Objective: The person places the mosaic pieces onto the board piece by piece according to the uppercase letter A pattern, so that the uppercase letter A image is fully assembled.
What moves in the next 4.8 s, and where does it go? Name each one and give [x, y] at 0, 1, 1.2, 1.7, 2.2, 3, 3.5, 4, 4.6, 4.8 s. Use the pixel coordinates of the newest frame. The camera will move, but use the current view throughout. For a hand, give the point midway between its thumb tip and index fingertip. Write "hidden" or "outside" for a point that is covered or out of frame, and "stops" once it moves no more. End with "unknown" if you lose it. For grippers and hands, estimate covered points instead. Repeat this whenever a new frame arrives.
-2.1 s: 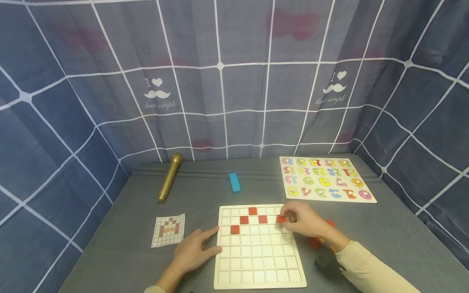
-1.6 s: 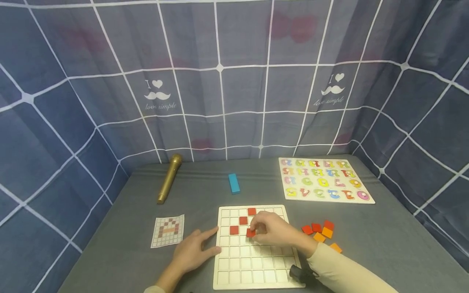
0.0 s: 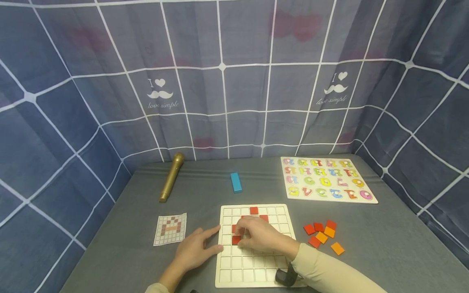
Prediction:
red square mosaic tile: [331, 224] [331, 224] [331, 224] [331, 224] [330, 224] [330, 224] [332, 220] [333, 221] [321, 217] [300, 224]
right hand: [235, 244] [234, 243] [234, 243] [251, 233] [310, 222] [332, 225] [332, 225] [337, 228] [324, 224] [304, 227]

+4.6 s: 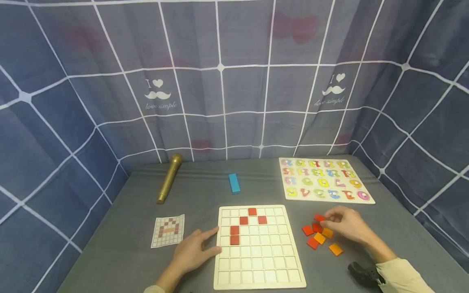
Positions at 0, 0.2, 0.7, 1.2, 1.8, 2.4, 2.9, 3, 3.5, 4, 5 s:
red square mosaic tile: [320, 218] [298, 225] [268, 231] [247, 247] [236, 255] [235, 252] stops
right hand: [322, 225] [303, 228] [272, 236] [252, 252] [240, 259] [239, 257] [238, 259] [238, 260] [237, 260] [234, 259] [233, 257]

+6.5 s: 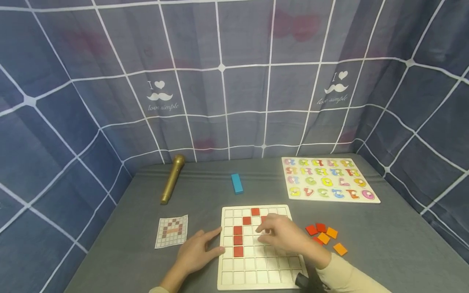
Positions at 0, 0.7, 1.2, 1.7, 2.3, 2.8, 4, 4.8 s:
red square mosaic tile: [321, 227] [321, 227] [320, 225] [320, 222] [320, 223] [311, 220] [277, 228] [277, 229]
right hand: [258, 239] [324, 231] [323, 228] [320, 226] [322, 230] [314, 227] [279, 233] [279, 232]

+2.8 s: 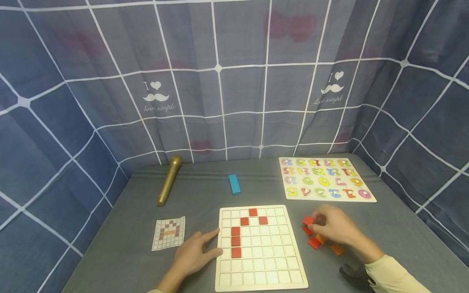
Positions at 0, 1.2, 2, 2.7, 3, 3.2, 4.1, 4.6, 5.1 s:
red square mosaic tile: [309, 221] [274, 229] stops
right hand: [311, 227] [277, 233] [276, 233] [276, 233] [276, 232] [276, 233] [312, 232] [308, 231] [310, 234]

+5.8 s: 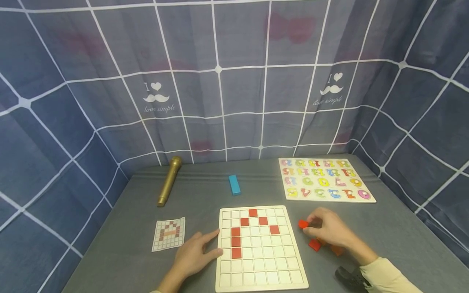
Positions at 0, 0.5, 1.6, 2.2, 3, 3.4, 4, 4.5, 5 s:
red square mosaic tile: [303, 224] [293, 229] [277, 239] stops
right hand: [306, 230] [296, 234] [279, 243] [279, 243] [278, 244] [278, 243] [278, 243] [282, 240] [320, 234]

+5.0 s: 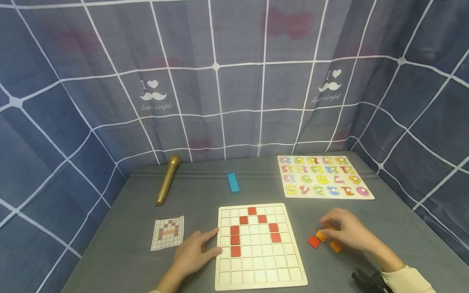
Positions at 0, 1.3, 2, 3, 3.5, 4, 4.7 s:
red square mosaic tile: [314, 242] [312, 241] [312, 241] [311, 238] [302, 237] [283, 244] [277, 246]
right hand: [319, 232] [313, 245] [314, 246] [314, 244] [304, 243] [286, 250] [281, 251]

